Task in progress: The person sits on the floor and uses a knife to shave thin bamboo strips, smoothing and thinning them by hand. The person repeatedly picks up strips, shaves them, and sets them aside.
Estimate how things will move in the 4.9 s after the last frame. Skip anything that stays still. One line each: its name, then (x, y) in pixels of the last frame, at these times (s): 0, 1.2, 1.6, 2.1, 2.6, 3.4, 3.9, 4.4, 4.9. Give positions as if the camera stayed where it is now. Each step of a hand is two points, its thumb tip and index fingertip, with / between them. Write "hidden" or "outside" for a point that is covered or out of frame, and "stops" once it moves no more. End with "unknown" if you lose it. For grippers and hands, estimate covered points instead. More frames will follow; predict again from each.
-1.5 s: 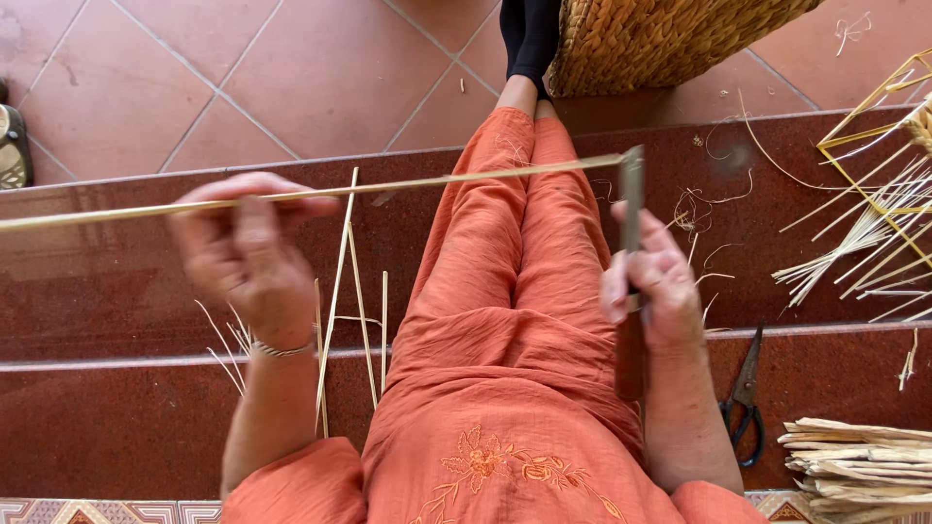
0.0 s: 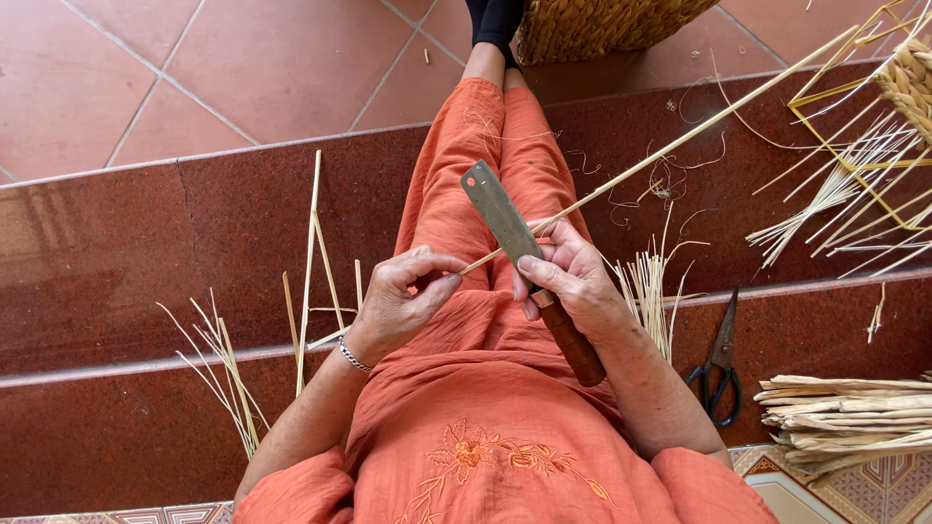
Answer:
knife with wooden handle: (533, 274) (577, 237) (522, 279) (528, 272) (533, 272) (566, 252) (598, 236) (527, 280) (545, 268)
long thin bamboo strip: (641, 164) (560, 211) (572, 203) (583, 195) (561, 220) (548, 239) (532, 240) (530, 240) (514, 254)
left hand: (455, 279)/(460, 269) (442, 283)/(437, 266) (464, 272)/(469, 261) (450, 285)/(461, 281) (449, 301)/(460, 294) (437, 313)/(447, 306) (423, 307)/(435, 296) (472, 277)/(477, 269) (460, 293)/(469, 290)
right hand: (528, 258)/(521, 237) (578, 218)/(576, 200) (519, 265)/(514, 240) (525, 263)/(522, 241) (533, 266)/(530, 239) (567, 242)/(560, 229) (601, 227)/(596, 213) (526, 269)/(516, 247) (543, 260)/(537, 241)

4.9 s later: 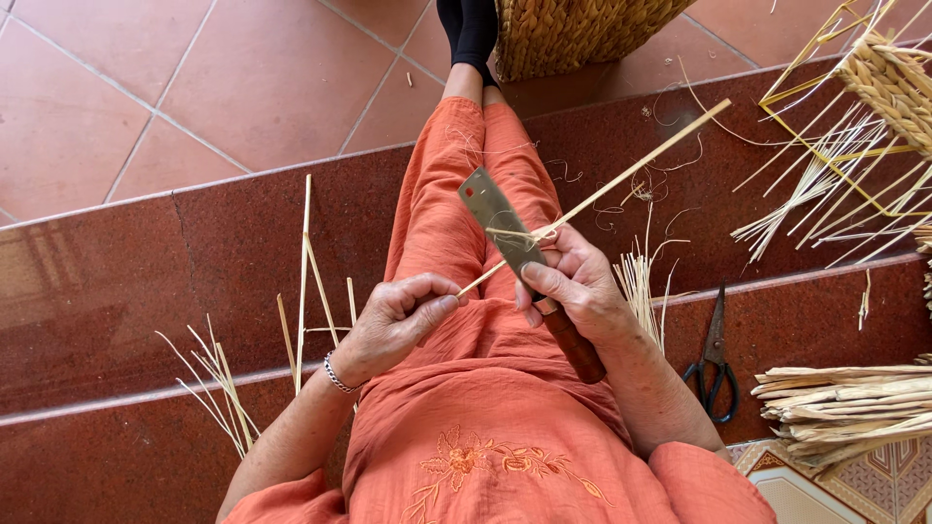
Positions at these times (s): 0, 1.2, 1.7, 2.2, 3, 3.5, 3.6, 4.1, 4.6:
knife with wooden handle: (533, 275) (531, 280) (518, 293) (512, 291) (513, 291) (526, 276) (526, 277) (566, 246) (662, 259)
long thin bamboo strip: (502, 263) (496, 270) (476, 281) (480, 285) (467, 288) (462, 300) (461, 304) (438, 318) (412, 306)
left hand: (452, 305)/(461, 301) (439, 317)/(451, 314) (447, 306)/(451, 300) (468, 300)/(473, 293) (454, 303)/(464, 301) (457, 312)/(469, 307) (456, 313)/(468, 306) (441, 327)/(449, 322) (409, 314)/(416, 311)
right hand: (530, 267)/(524, 249) (536, 270)/(529, 250) (516, 288)/(510, 253) (511, 293)/(499, 267) (516, 286)/(512, 258) (529, 269)/(522, 254) (530, 270)/(523, 253) (570, 236)/(562, 225) (682, 227)/(660, 162)

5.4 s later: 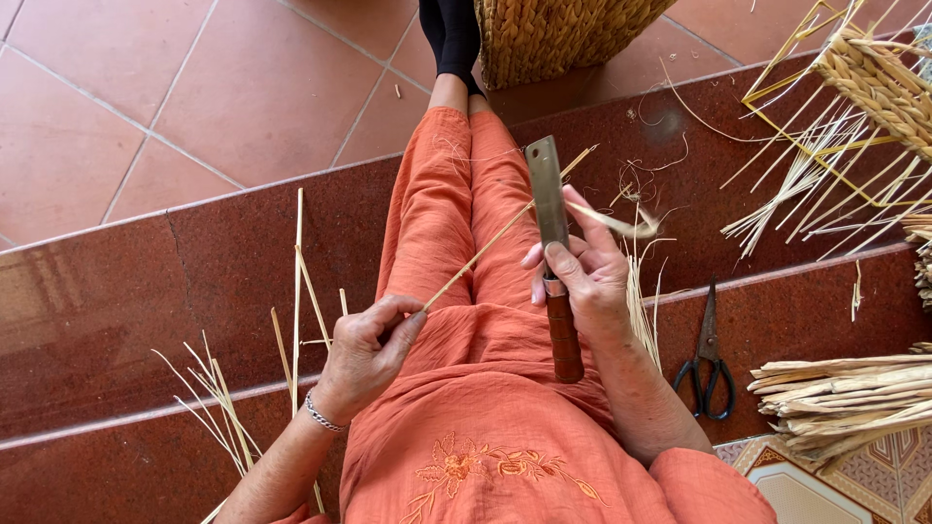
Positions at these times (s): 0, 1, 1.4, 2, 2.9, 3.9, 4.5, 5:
knife with wooden handle: (555, 259) (542, 282) (504, 299) (619, 234) (588, 248) (505, 295) (559, 258) (556, 268)
long thin bamboo strip: (405, 329) (386, 324) (380, 334) (362, 352) (478, 229) (556, 205) (549, 217) (573, 151)
left hand: (420, 319)/(422, 314) (408, 316)/(410, 310) (451, 295)/(452, 286) (423, 308)/(428, 303) (393, 290)/(397, 285) (446, 309)/(456, 304) (425, 320)/(433, 318) (426, 305)/(436, 296)
right hand: (553, 245)/(568, 188) (535, 270)/(528, 235) (499, 291)/(491, 267) (616, 213)/(593, 197) (595, 230)/(571, 177) (502, 286)/(494, 263) (552, 241)/(546, 219) (550, 258)/(532, 204)

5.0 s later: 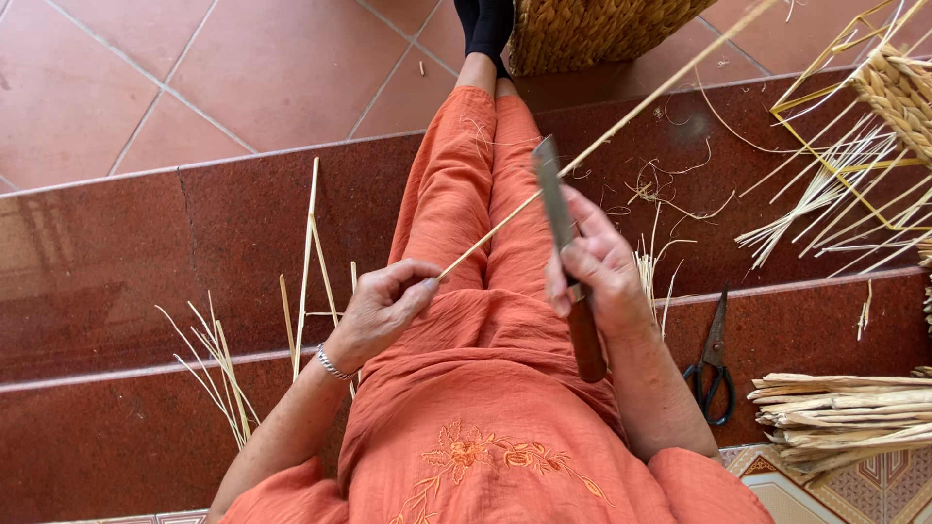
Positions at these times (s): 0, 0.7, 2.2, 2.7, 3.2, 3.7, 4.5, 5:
knife with wooden handle: (569, 259) (585, 253) (564, 261) (611, 232) (738, 198) (554, 282) (614, 254) (519, 293)
long thin bamboo strip: (597, 144) (642, 158) (625, 183) (607, 205) (407, 147) (239, 173) (366, 242) (442, 274)
left hand: (433, 286)/(444, 278) (449, 296)/(458, 294) (406, 341)/(421, 337) (361, 357)/(376, 354) (301, 313)/(314, 308) (445, 226)/(447, 218) (429, 220)/(424, 201) (467, 267)/(470, 259)
right hand: (565, 248)/(552, 193) (576, 243)/(564, 198) (567, 247)/(559, 232) (613, 215)/(606, 204) (765, 161)/(743, 136) (553, 266)/(529, 215) (617, 249)/(612, 194) (519, 277)/(507, 243)

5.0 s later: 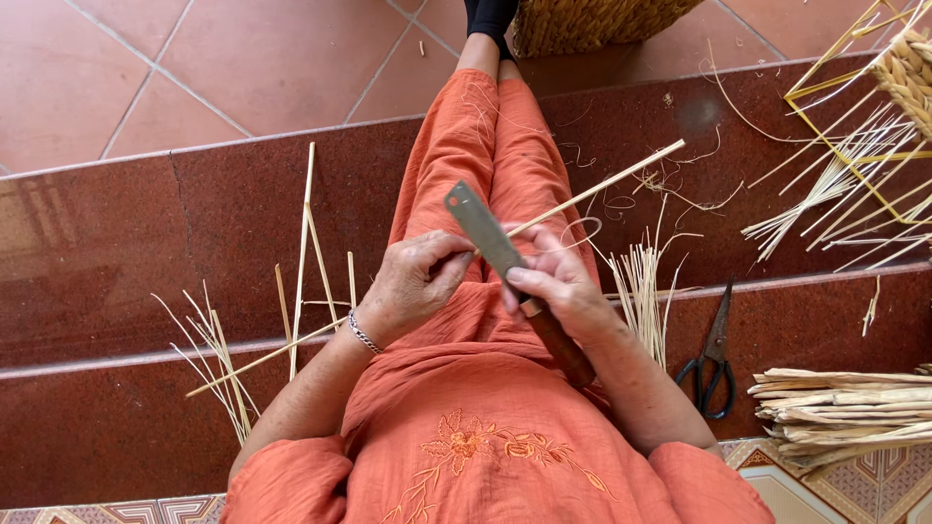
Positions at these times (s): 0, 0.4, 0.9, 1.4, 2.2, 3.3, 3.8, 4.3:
knife with wooden handle: (520, 285) (541, 270) (546, 266) (559, 259) (595, 252) (639, 218) (574, 273) (575, 281)
long thin bamboo strip: (441, 265) (450, 283) (437, 298) (426, 313) (407, 297) (357, 314) (341, 278) (344, 235)
left hand: (467, 258)/(470, 250) (466, 283)/(469, 278) (449, 305)/(453, 297) (440, 318)/(444, 310) (449, 282)/(449, 277) (401, 301)/(402, 286) (411, 267)/(408, 241) (501, 253)/(494, 244)
right hand: (520, 269)/(508, 233) (541, 257)/(532, 237) (549, 255)/(543, 232) (561, 246)/(555, 227) (599, 238)/(579, 191) (642, 197)/(629, 181) (571, 259)/(570, 192) (577, 283)/(574, 209)

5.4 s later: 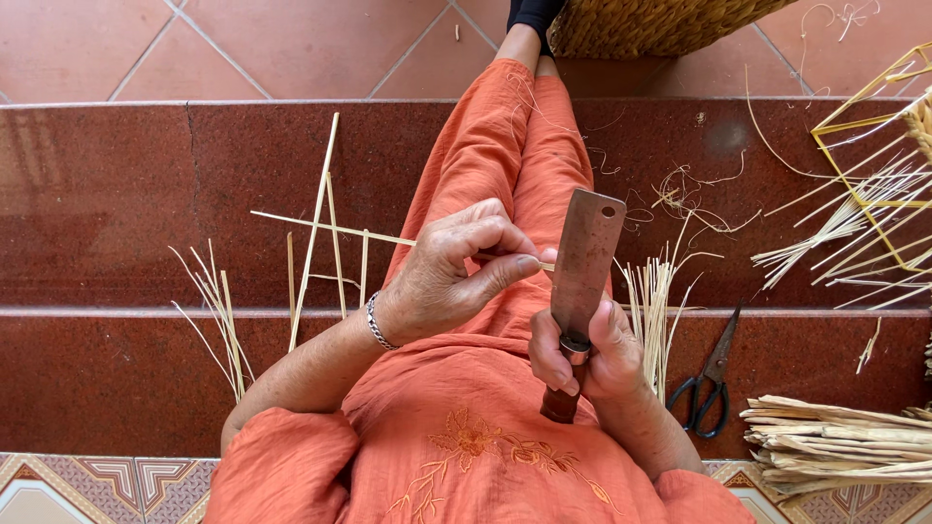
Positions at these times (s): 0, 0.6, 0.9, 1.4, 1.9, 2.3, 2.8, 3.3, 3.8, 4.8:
long thin bamboo strip: (405, 242) (402, 236) (400, 239) (410, 252) (410, 245) (401, 243) (386, 245) (386, 245) (409, 260) (401, 255)
left hand: (537, 268)/(529, 262) (539, 276)/(525, 268) (542, 280)/(523, 270) (550, 277)/(533, 266) (547, 281)/(530, 270) (547, 282)/(524, 272) (545, 282)/(519, 271) (552, 278)/(530, 265) (555, 277)/(536, 266) (555, 286)/(537, 272)
right hand: (618, 303)/(545, 252) (614, 311)/(541, 258) (612, 312)/(542, 260) (621, 309)/(549, 255) (621, 311)/(548, 259) (617, 314)/(546, 261) (612, 310)/(544, 264) (619, 303)/(540, 274) (628, 304)/(554, 258) (624, 313)/(546, 271)

